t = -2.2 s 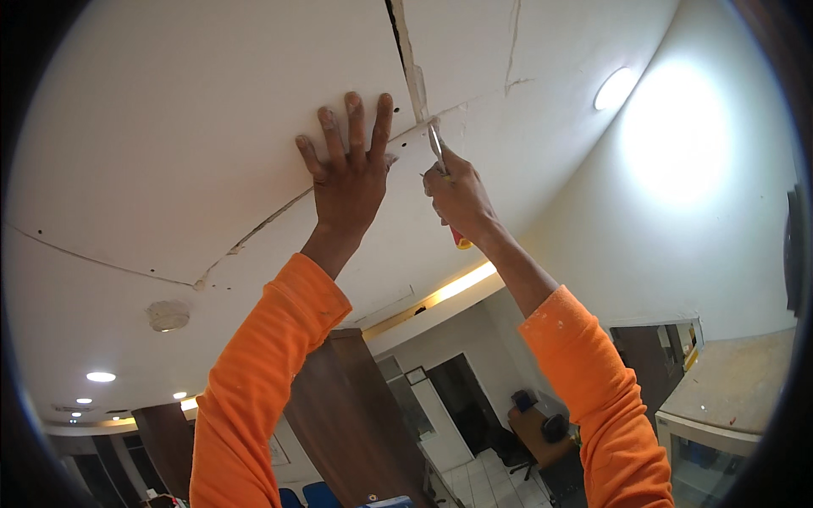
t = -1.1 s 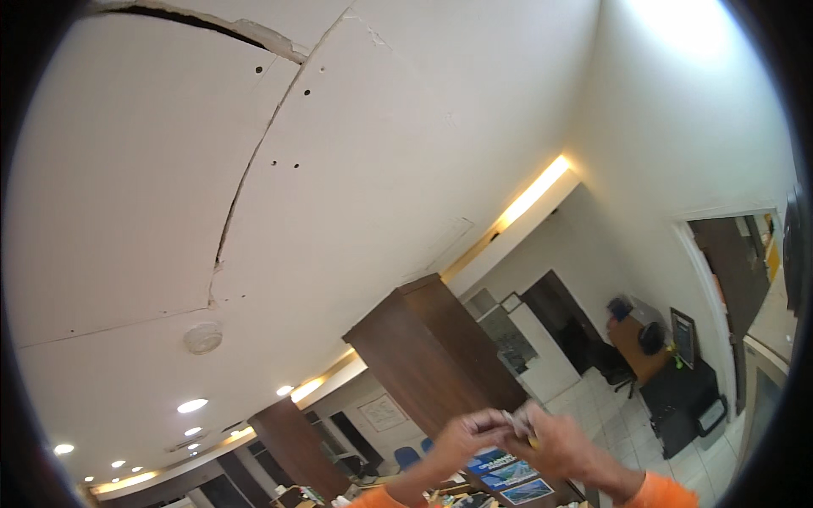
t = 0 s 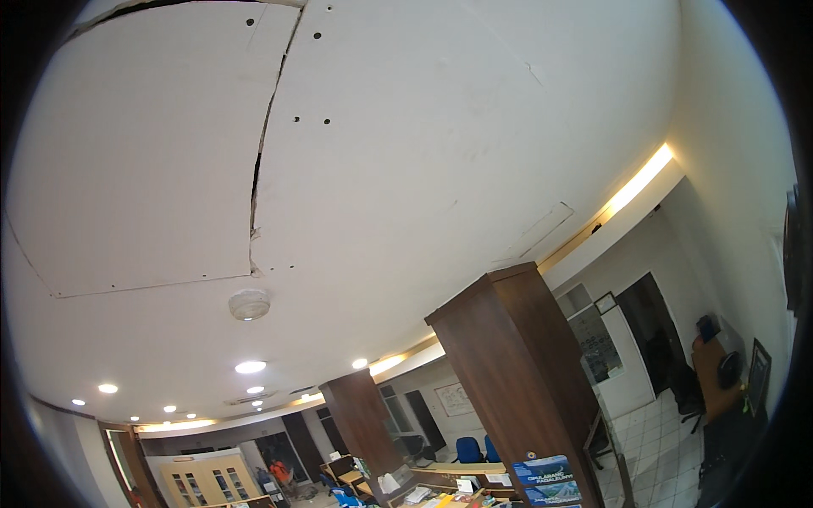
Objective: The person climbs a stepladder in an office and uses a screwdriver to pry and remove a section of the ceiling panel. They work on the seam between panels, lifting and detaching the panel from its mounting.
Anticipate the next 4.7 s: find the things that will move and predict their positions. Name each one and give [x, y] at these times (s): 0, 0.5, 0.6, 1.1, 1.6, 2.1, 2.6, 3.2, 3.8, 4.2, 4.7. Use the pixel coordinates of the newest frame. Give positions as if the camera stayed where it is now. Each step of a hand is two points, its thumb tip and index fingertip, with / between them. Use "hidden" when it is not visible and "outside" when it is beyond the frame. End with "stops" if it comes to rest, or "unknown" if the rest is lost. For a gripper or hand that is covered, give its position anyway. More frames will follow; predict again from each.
red and yellow screwdriver: hidden hidden hidden hidden [558, 473] [390, 106] [374, 72] [355, 72] [347, 73] [349, 74] [361, 73]
small black screw: hidden hidden hidden hidden hidden [338, 51] [331, 41] [322, 46] [324, 42] [326, 40] [335, 45]
left hand: outside outside outside [534, 471]/[546, 477] [530, 400]/[549, 406] [333, 58]/[364, 44] [316, 41]/[343, 23] [309, 42]/[332, 26] [309, 48]/[339, 28] [311, 44]/[343, 24] [317, 48]/[349, 28]
right hand: outside outside outside outside [551, 492]/[568, 462] [420, 141]/[401, 83] [397, 93]/[379, 59] [381, 93]/[371, 62] [371, 91]/[364, 64] [369, 93]/[357, 60] [386, 95]/[366, 58]

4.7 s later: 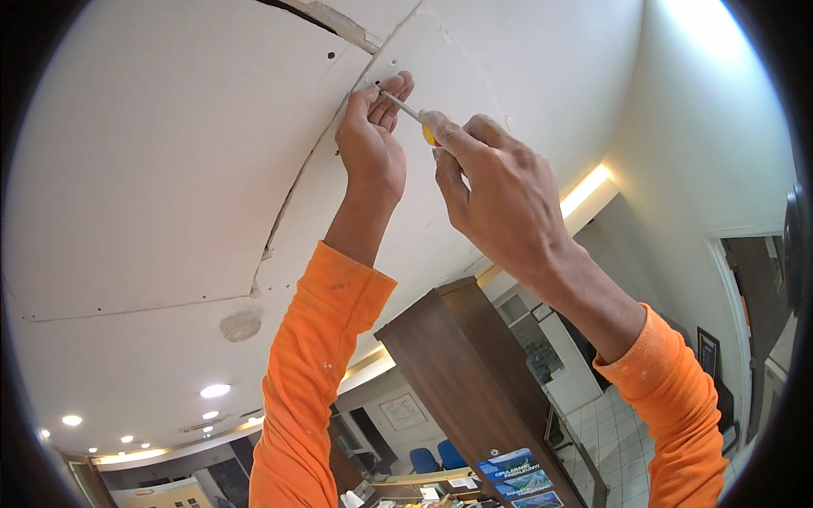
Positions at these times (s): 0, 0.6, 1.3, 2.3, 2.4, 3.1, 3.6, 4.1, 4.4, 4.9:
red and yellow screwdriver: [431, 133] [484, 105] [474, 87] [427, 148] [426, 149] [407, 144] [411, 145] [415, 139] [419, 145] [418, 146]
small black screw: [380, 89] [431, 58] hidden [375, 109] [375, 106] [360, 99] [363, 96] [368, 93] [370, 99] [375, 108]
left hand: [367, 89]/[392, 75] [422, 54]/[444, 52] [420, 37]/[441, 35] [366, 109]/[385, 101] [365, 106]/[385, 99] [350, 96]/[373, 86] [355, 96]/[377, 85] [356, 95]/[379, 82] [359, 96]/[383, 90] [358, 96]/[379, 108]
right hand: [450, 156]/[435, 121] [498, 123]/[486, 95] [482, 99]/[478, 77] [443, 170]/[436, 141] [440, 171]/[433, 140] [428, 168]/[422, 137] [436, 181]/[435, 151] [430, 158]/[424, 130] [435, 141]/[418, 155] [425, 165]/[442, 161]

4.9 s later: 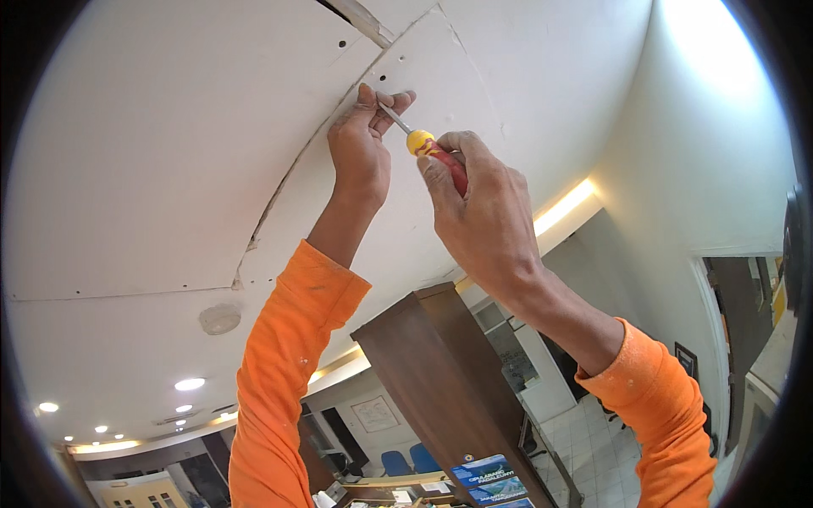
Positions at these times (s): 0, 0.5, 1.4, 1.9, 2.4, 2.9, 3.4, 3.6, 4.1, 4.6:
left hand: [363, 88]/[384, 103] [368, 89]/[393, 102] [371, 91]/[402, 79] [371, 88]/[404, 88] [370, 87]/[404, 90] [373, 85]/[406, 93] [370, 88]/[406, 84] [365, 91]/[406, 75] stops
right hand: [429, 164]/[443, 161] [417, 145]/[418, 170] [436, 169]/[449, 147] [437, 164]/[451, 142] [438, 171]/[444, 145] [427, 154]/[442, 150] [418, 154]/[430, 161] [427, 161]/[445, 157] [431, 164]/[447, 152] [434, 166]/[448, 149]

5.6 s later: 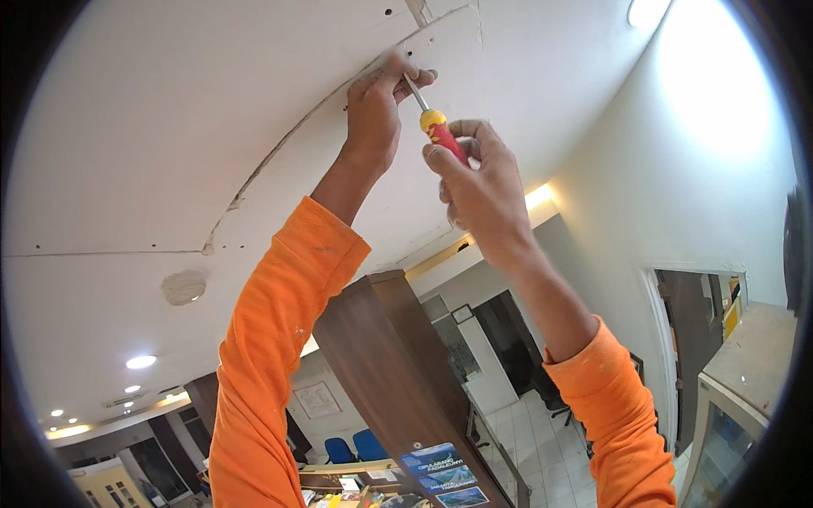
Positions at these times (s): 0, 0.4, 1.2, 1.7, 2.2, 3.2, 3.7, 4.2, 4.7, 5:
red and yellow screwdriver: [434, 123] [440, 121] [447, 113] [449, 108] [450, 109] [440, 110] [440, 100] [435, 100] [433, 105] [439, 98]
small black screw: [404, 74] hidden hidden hidden [397, 64] [393, 65] [417, 60] [425, 66] stops
left hand: [392, 56]/[411, 74] [394, 55]/[423, 73] [399, 53]/[430, 75] [402, 54]/[430, 71] [421, 71]/[443, 85] [364, 108]/[367, 113] [312, 117]/[286, 42] [309, 112]/[289, 30] [311, 112]/[294, 29] [308, 110]/[297, 34]
right hand: [434, 138]/[439, 137] [457, 125]/[442, 138] [452, 126]/[451, 124] [454, 125]/[457, 125] [452, 119]/[467, 111] [449, 138]/[464, 117] [449, 129]/[461, 118] [443, 133]/[449, 127] [441, 128]/[441, 132] [452, 120]/[452, 118]

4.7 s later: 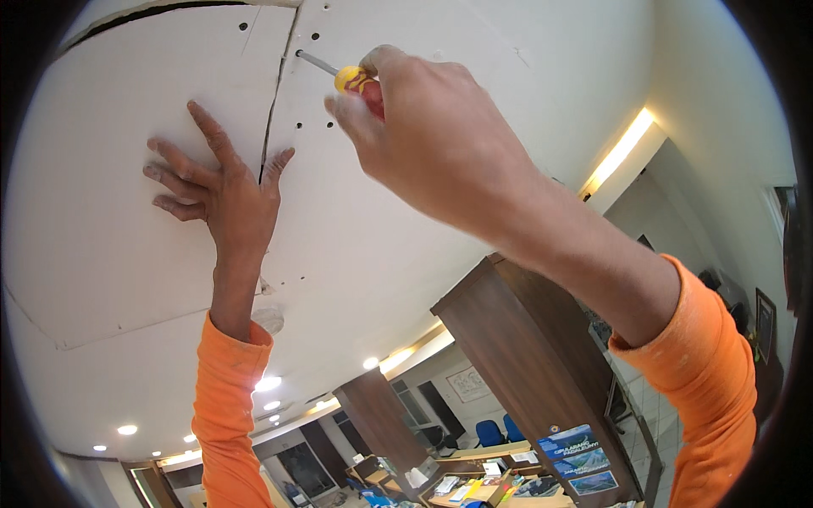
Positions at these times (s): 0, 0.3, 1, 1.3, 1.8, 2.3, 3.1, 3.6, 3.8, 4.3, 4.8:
red and yellow screwdriver: [352, 83] [338, 75] [367, 75] [346, 71] [352, 86] [344, 81] [781, 299] [745, 365] [741, 371] [733, 379] [721, 394]
small black screw: [299, 53] [287, 57] [284, 63] [258, 69] [319, 53] [323, 55] hidden hidden hidden [322, 55] [313, 61]
left hand: [284, 147]/[197, 106] [280, 147]/[203, 107] [322, 67]/[350, 50] [303, 59]/[335, 41] [312, 64]/[330, 46] [317, 60]/[327, 46] [315, 58]/[333, 49] [309, 57]/[327, 52] [310, 58]/[329, 54] [314, 61]/[328, 40] [310, 63]/[327, 47]
right hand: [376, 103]/[391, 105] [370, 88]/[380, 84] [404, 99]/[415, 53] [360, 103]/[367, 48] [390, 128]/[400, 85] [381, 114]/[393, 70] unknown

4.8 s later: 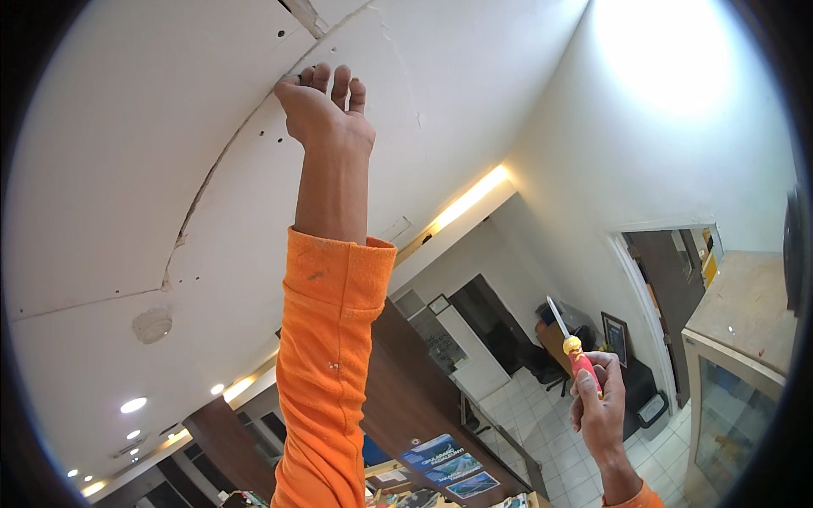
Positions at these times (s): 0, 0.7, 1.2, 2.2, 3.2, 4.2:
red and yellow screwdriver: [573, 347] [568, 366] [566, 366] [417, 246] [377, 193] [353, 123]
small black screw: [299, 79] [299, 81] [299, 83] [365, 180] [330, 137] [307, 78]
left hand: [298, 81]/[312, 72] [293, 83]/[304, 76] [288, 86]/[304, 76] [354, 167]/[374, 168] [322, 136]/[338, 132] [298, 76]/[315, 65]
right hand: [583, 371]/[584, 363] [578, 388]/[577, 383] [576, 386]/[577, 381] [431, 289]/[433, 234] [391, 237]/[392, 189] [369, 163]/[368, 118]

